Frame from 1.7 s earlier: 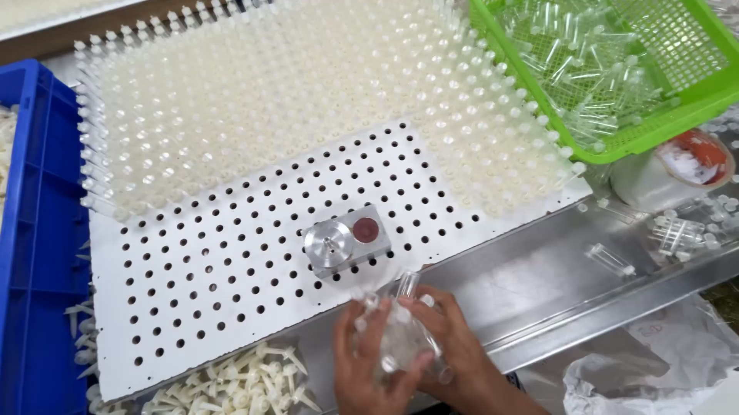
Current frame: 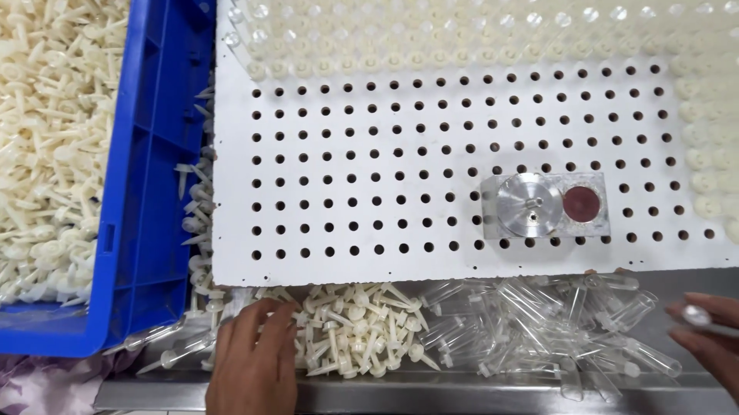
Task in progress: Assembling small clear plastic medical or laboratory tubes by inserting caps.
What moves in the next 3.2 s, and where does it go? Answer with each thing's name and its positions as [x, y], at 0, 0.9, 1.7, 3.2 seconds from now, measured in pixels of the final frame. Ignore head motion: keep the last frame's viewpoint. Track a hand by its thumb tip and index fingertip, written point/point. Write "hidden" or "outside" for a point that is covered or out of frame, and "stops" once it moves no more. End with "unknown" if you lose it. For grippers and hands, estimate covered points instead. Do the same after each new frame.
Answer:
clear plastic tube: hidden [690, 244] [638, 219] [516, 322]
white spiked cap: hidden [306, 316] [387, 241] [482, 333]
left hand: [299, 331]/[298, 305] [302, 323]/[295, 309] [389, 244]/[383, 232] [467, 340]/[469, 329]

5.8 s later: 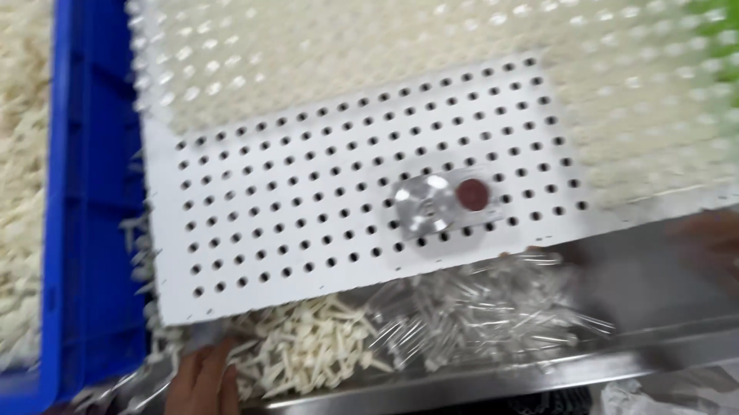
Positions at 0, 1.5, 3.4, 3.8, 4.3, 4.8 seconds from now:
clear plastic tube: hidden hidden [522, 262] [527, 250] [471, 185] [461, 268]
white spiked cap: hidden hidden hidden [249, 358] [241, 345] [372, 329]
left hand: [229, 368]/[228, 343] [269, 356]/[263, 339] [242, 362]/[225, 345] [243, 356]/[240, 341] [242, 357]/[239, 343] [341, 336]/[345, 325]

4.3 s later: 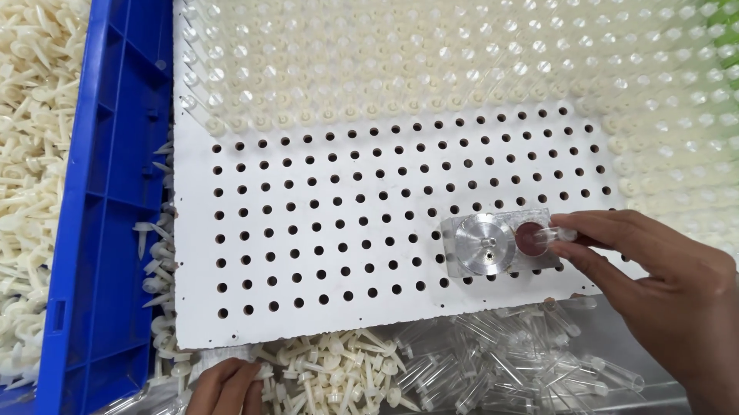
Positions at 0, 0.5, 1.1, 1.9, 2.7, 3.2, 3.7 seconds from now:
clear plastic tube: [554, 235] [525, 316] [464, 343] [612, 120] hidden hidden hidden
white spiked cap: [264, 371] [408, 366] [432, 355] [601, 129] hidden hidden hidden
clear plastic tube: hidden hidden hidden hidden hidden [590, 288] [567, 230]
left hand: [256, 381]/[254, 366] [388, 375]/[391, 363] [422, 375]/[420, 369] [256, 367]/[247, 351] [267, 350]/[263, 339] [253, 355]/[265, 341] [263, 367]/[263, 349]
right hand: [565, 243]/[566, 217] [537, 319]/[524, 289] [484, 338]/[480, 326] [635, 120]/[674, 119] [580, 316]/[586, 299] [599, 312]/[615, 294] [583, 243]/[581, 215]

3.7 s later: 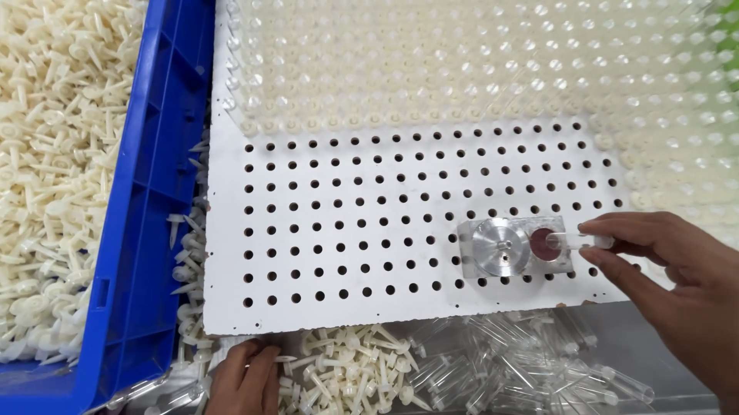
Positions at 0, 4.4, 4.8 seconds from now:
right hand: [593, 254]/[591, 227] [608, 352]/[615, 335] [638, 330]/[634, 301]

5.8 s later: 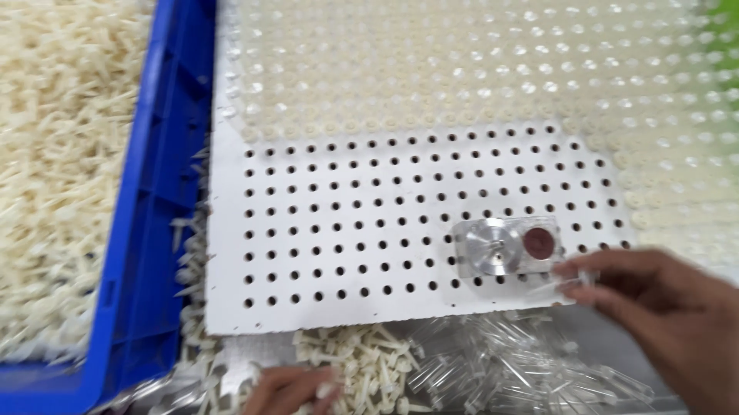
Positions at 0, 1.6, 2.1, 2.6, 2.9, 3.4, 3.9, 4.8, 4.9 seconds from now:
clear plastic tube: [563, 282] [609, 136] hidden hidden hidden hidden hidden hidden hidden
white spiked cap: [326, 391] [581, 150] hidden hidden hidden hidden hidden hidden hidden
clear plastic tube: hidden hidden hidden hidden hidden [565, 342] [576, 306] [555, 235] [567, 257]
white spiked cap: hidden hidden hidden hidden [460, 404] [403, 355] [389, 345] [412, 352] [421, 359]
left hand: [327, 389]/[326, 372] [391, 378]/[376, 348] unknown
right hand: [579, 289]/[576, 266] [631, 146]/[635, 127] [546, 251]/[541, 239] [509, 359]/[505, 344] [540, 379]/[527, 366] [579, 350]/[591, 323] [577, 325]/[581, 294] [567, 248]/[571, 220] [568, 270]/[566, 243]

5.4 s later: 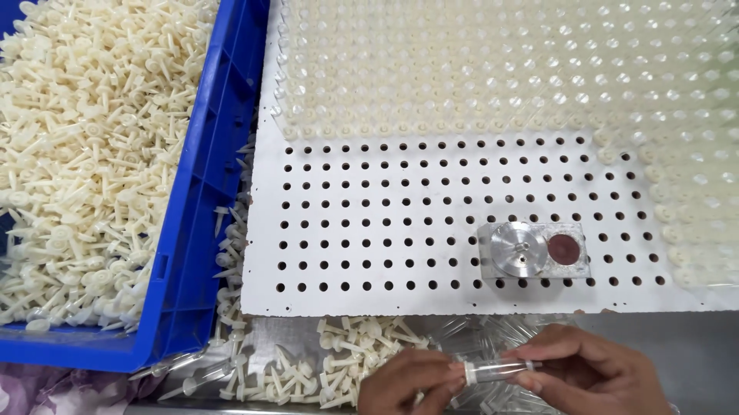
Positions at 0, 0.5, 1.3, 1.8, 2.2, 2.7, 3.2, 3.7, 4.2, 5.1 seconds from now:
clear plastic tube: [505, 370] [538, 340] hidden hidden hidden hidden hidden hidden hidden hidden
white spiked cap: [466, 372] [491, 344] hidden hidden hidden hidden hidden hidden hidden hidden
clear plastic tube: hidden hidden hidden [639, 337] [592, 259] [595, 279] [521, 390] [701, 231] [672, 182] hidden
white spiked cap: hidden hidden hidden [346, 355] [368, 343] [451, 388] [483, 393] [563, 297] [653, 187] hidden
left hand: [456, 380]/[458, 370] [441, 379]/[434, 354] [319, 353]/[322, 343] [338, 355]/[340, 342] [369, 360]/[371, 342] [442, 392]/[444, 375] [474, 410]/[475, 394] [375, 371]/[375, 359] [337, 361]/[339, 343] [349, 361]/[349, 343]
right hand: [530, 377]/[527, 354] [573, 345]/[574, 324] [642, 348]/[650, 335] [652, 357]/[651, 329] [615, 272]/[603, 238] [615, 298]/[610, 270] [548, 400]/[543, 375] [697, 249]/[709, 229] [691, 184]/[699, 171] [634, 308]/[632, 281]

